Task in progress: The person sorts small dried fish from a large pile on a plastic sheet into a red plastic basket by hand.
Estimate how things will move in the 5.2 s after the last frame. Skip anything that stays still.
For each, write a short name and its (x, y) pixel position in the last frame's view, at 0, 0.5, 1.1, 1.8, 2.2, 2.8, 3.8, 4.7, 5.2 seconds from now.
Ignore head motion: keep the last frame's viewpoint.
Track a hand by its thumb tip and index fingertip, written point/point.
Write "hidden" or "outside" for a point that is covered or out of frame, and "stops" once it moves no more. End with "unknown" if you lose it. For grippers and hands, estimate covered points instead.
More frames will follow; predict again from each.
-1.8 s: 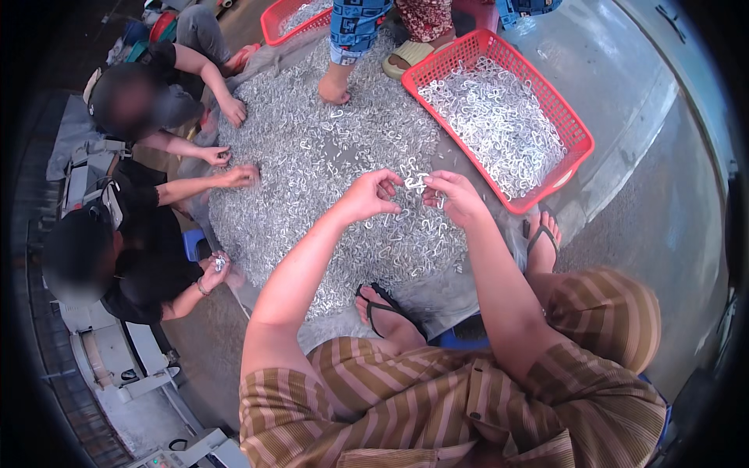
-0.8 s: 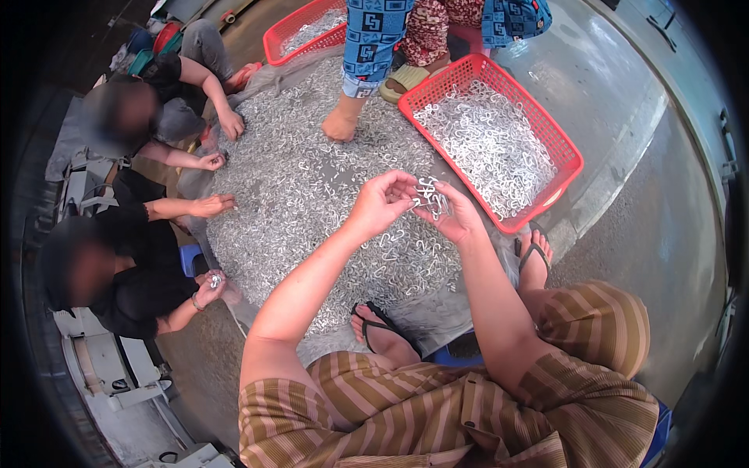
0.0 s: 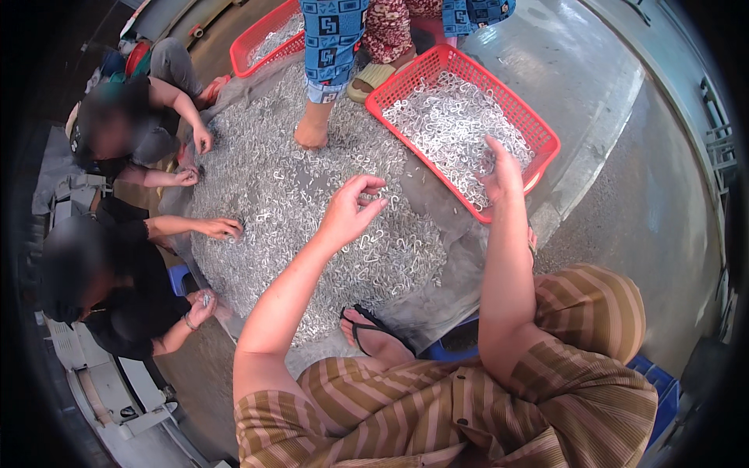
handful of small silver hooks: hidden hidden hidden hidden hidden (422, 223) hidden (404, 232) (395, 226)
left hand: (384, 202)/(383, 185) (346, 205)/(344, 197) (379, 217)/(388, 202) (367, 237)/(374, 219) (374, 237)/(382, 210) (388, 253)/(399, 234) (367, 245)/(367, 222) (376, 249)/(374, 227) (372, 235)/(374, 223)
right hand: (489, 136)/(486, 140) (477, 146)/(478, 143) (403, 219)/(410, 207) (409, 234)/(412, 228) (408, 233)/(414, 229) (419, 214)/(416, 211) (395, 241)/(396, 230) (398, 238)/(402, 230) (406, 213)/(401, 212)

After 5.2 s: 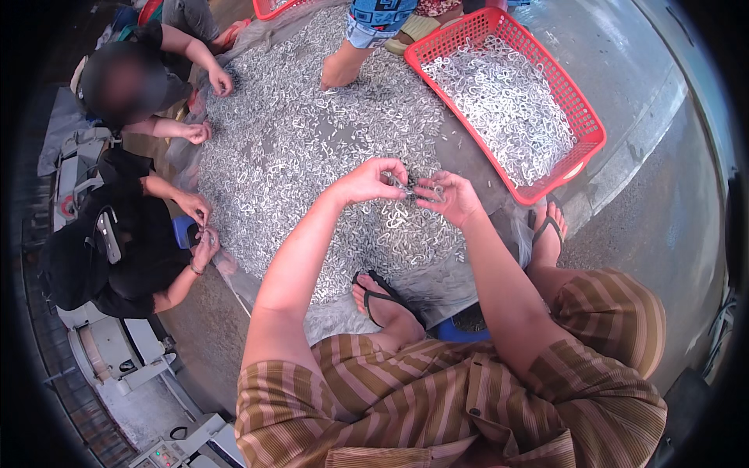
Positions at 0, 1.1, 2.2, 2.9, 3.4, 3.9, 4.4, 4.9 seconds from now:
handful of small silver hooks: (426, 191) (452, 162) hidden hidden hidden hidden hidden hidden
handful of small silver hooks: hidden hidden hidden (393, 189) (410, 187) (415, 187) (421, 190) (457, 169)
left hand: (400, 198)/(403, 185) (337, 174)/(339, 157) (397, 218)/(399, 175) (396, 206)/(392, 187) (408, 202)/(423, 172) (407, 192)/(432, 167) (406, 182)/(440, 167) (408, 177)/(410, 154)
right hand: (439, 179)/(433, 177) (462, 137)/(442, 141) (493, 121)/(504, 117) (424, 175)/(428, 175) (428, 164)/(412, 174) (433, 162)/(416, 169) (433, 163)/(416, 168) (454, 142)/(448, 154)

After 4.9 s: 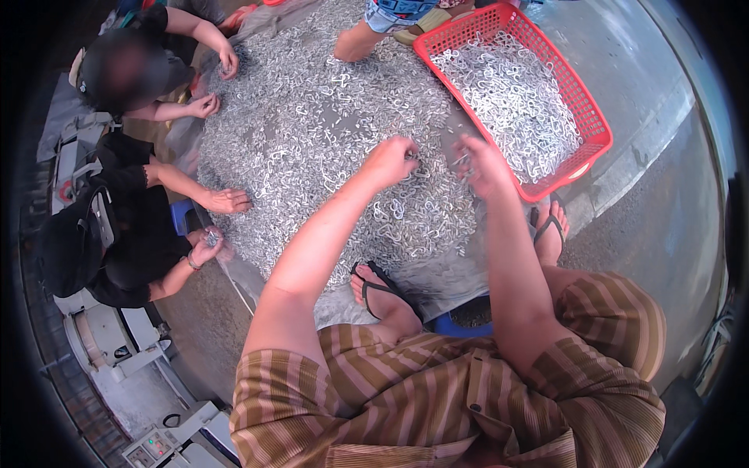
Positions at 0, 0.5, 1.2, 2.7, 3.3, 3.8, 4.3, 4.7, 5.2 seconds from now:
handful of small silver hooks: hidden hidden (450, 178) hidden (479, 191) (461, 183) (464, 189) (451, 197) (452, 185)
left hand: (413, 169)/(416, 146) (412, 192)/(418, 178) (415, 174)/(417, 157) (433, 169)/(437, 153) (399, 197)/(402, 191) (398, 186)/(395, 186) (412, 178)/(422, 153) (392, 190)/(393, 180) (387, 203)/(392, 190)
right hand: (462, 136)/(455, 147) (503, 119)/(506, 116) (450, 157)/(436, 167) (429, 204)/(431, 198) (474, 173)/(473, 177) (456, 190)/(461, 184) (461, 177)/(462, 178) (447, 211)/(450, 200) (447, 206)/(454, 200)

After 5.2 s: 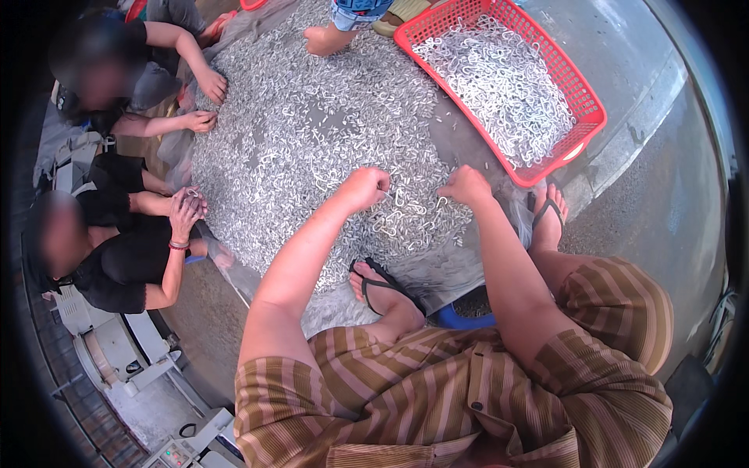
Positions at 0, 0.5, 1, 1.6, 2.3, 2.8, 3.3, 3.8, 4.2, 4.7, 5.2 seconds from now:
handful of small silver hooks: (444, 175) (444, 161) (442, 144) hidden hidden hidden hidden hidden hidden hidden hidden
handful of small silver hooks: hidden hidden hidden hidden hidden (380, 173) (382, 197) (413, 192) (397, 185) (407, 198) (439, 200)
handful of small silver hooks: hidden hidden hidden hidden hidden hidden (442, 166) (441, 176) (440, 182) (439, 190) (447, 185)
left hand: (380, 199)/(385, 184) (377, 201)/(377, 188) (376, 199)/(377, 184) (370, 176)/(378, 171) (386, 160)/(390, 150) (386, 182)/(379, 176) (378, 199)/(383, 196) (410, 203)/(409, 188) (400, 199)/(404, 192) (408, 209)/(409, 203) (430, 212)/(435, 204)
right hand: (442, 197)/(449, 190) (428, 200)/(434, 198) (446, 151)/(449, 152) (519, 109)/(533, 103) (445, 148)/(447, 147) (405, 209)/(405, 194) (445, 165)/(444, 167) (445, 179)/(447, 181) (442, 201)/(445, 192) (441, 194)/(446, 188) (453, 181)/(459, 180)

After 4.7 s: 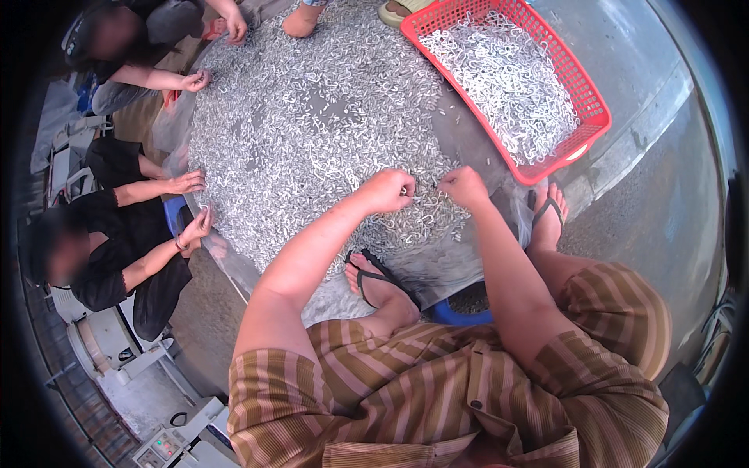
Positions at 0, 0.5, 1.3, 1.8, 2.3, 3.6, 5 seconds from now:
handful of small silver hooks: (405, 191) (437, 193) (425, 190) hidden hidden hidden hidden
handful of small silver hooks: (438, 184) (446, 179) (460, 169) hidden hidden (472, 139) hidden
left hand: (406, 201)/(407, 195) (427, 205)/(433, 198) (415, 199)/(421, 195) (419, 200)/(419, 198) (487, 94)/(499, 62) (362, 195)/(368, 173) (373, 208)/(370, 192)
right hand: (439, 187)/(444, 182) (452, 176)/(458, 174) (466, 162)/(469, 164) (444, 182)/(449, 180) (444, 195)/(447, 188) (464, 125)/(464, 122) (399, 184)/(397, 171)

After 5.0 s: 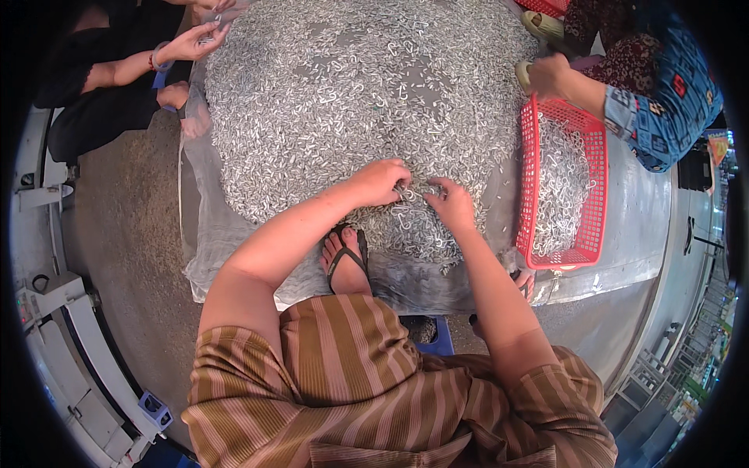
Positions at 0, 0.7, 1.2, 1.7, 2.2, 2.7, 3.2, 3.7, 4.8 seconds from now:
handful of small silver hooks: hidden (445, 204) (434, 204) (433, 209) (432, 200) (566, 195) hidden hidden hidden
left hand: (394, 200)/(403, 185) (400, 203)/(402, 190) (410, 194)/(412, 184) (423, 206)/(452, 199) (413, 164)/(429, 160) (363, 169)/(370, 160) (376, 190)/(383, 176) (378, 191)/(379, 181) (387, 195)/(402, 176)
right hand: (428, 196)/(433, 184) (441, 193)/(441, 195) (440, 200)/(435, 190) (449, 191)/(430, 183) (454, 184)/(431, 181) (575, 183)/(568, 182) (442, 190)/(448, 171) (426, 192)/(425, 188) (433, 207)/(436, 206)

